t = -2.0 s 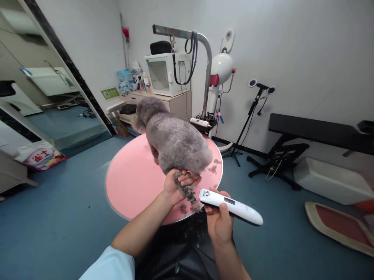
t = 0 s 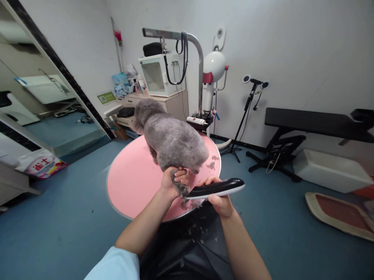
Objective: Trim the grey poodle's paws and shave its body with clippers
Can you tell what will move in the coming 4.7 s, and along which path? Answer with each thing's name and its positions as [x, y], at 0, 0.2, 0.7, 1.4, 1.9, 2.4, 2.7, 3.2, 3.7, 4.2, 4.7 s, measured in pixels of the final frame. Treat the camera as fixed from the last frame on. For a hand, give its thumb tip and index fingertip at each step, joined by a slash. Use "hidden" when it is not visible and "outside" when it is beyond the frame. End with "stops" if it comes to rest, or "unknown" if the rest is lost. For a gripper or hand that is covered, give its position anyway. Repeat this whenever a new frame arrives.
white cordless paw trimmer: [216, 189] [216, 183] [216, 195] [218, 219] [225, 213] [219, 216] [202, 232] [193, 233] [217, 199] [214, 193] [213, 188]
right hand: [211, 195]/[209, 185] [214, 185]/[211, 181] [216, 194]/[209, 188] [202, 210]/[211, 201] [206, 209]/[212, 198] [201, 211]/[208, 201] [187, 216]/[193, 210] [186, 217]/[188, 211] [206, 197]/[210, 190] [212, 187]/[206, 189] [210, 182]/[202, 184]

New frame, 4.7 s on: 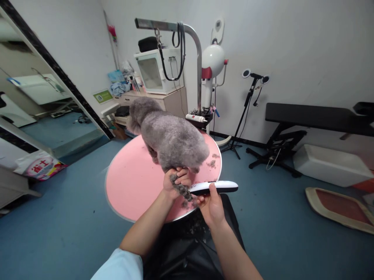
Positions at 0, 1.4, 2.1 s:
white cordless paw trimmer: [214, 187] [209, 213] [196, 203]
left hand: [177, 173]/[176, 171] [193, 159]/[190, 163] [207, 160]/[207, 165]
right hand: [211, 181]/[203, 184] [208, 204]/[201, 205] [186, 205]/[187, 195]

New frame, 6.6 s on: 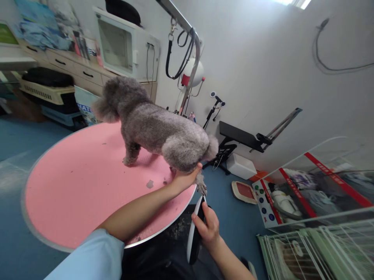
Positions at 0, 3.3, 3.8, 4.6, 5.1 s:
white cordless paw trimmer: [196, 229] [224, 221] [203, 206] [192, 196] [207, 196]
grey poodle: [158, 130] [159, 132] [158, 138] [169, 136] [176, 139]
left hand: [203, 162]/[199, 173] [201, 163]/[198, 173] [157, 175]/[153, 156] [191, 145]/[186, 147] [195, 137]/[185, 145]
right hand: [196, 216]/[190, 215] [211, 209]/[216, 201] [202, 202]/[198, 198] [197, 190]/[187, 192] [215, 181]/[200, 180]

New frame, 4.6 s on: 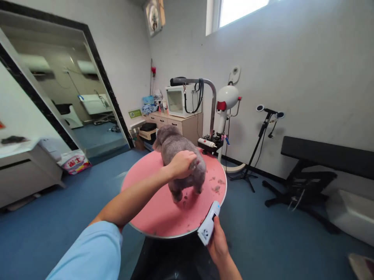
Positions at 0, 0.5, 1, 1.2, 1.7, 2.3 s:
white cordless paw trimmer: [209, 222] [213, 220] [201, 196] [201, 195] [198, 190] [197, 189]
left hand: [198, 164]/[195, 166] [199, 156]/[193, 163] [197, 154]/[193, 161] stops
right hand: [213, 215]/[206, 216] [224, 206]/[208, 201] [197, 199]/[202, 184] [198, 195]/[202, 183] [195, 190]/[200, 180] [194, 189]/[200, 180]

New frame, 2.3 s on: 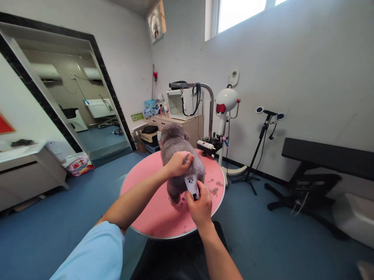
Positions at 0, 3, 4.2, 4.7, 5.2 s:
black and silver clipper: hidden hidden [201, 146] [183, 133] [175, 130]
grey poodle: [180, 158] [148, 180] hidden [170, 150] [174, 135]
left hand: [193, 155]/[189, 163] outside unknown

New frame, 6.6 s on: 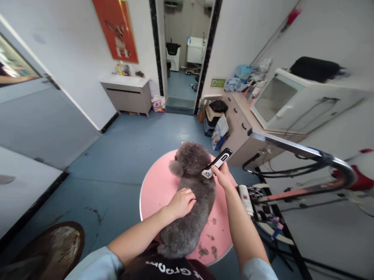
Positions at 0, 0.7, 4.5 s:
black and silver clipper: [217, 163] [212, 169] [199, 207]
right hand: [212, 169]/[214, 165] [208, 169]/[212, 167] [192, 212]/[197, 202]

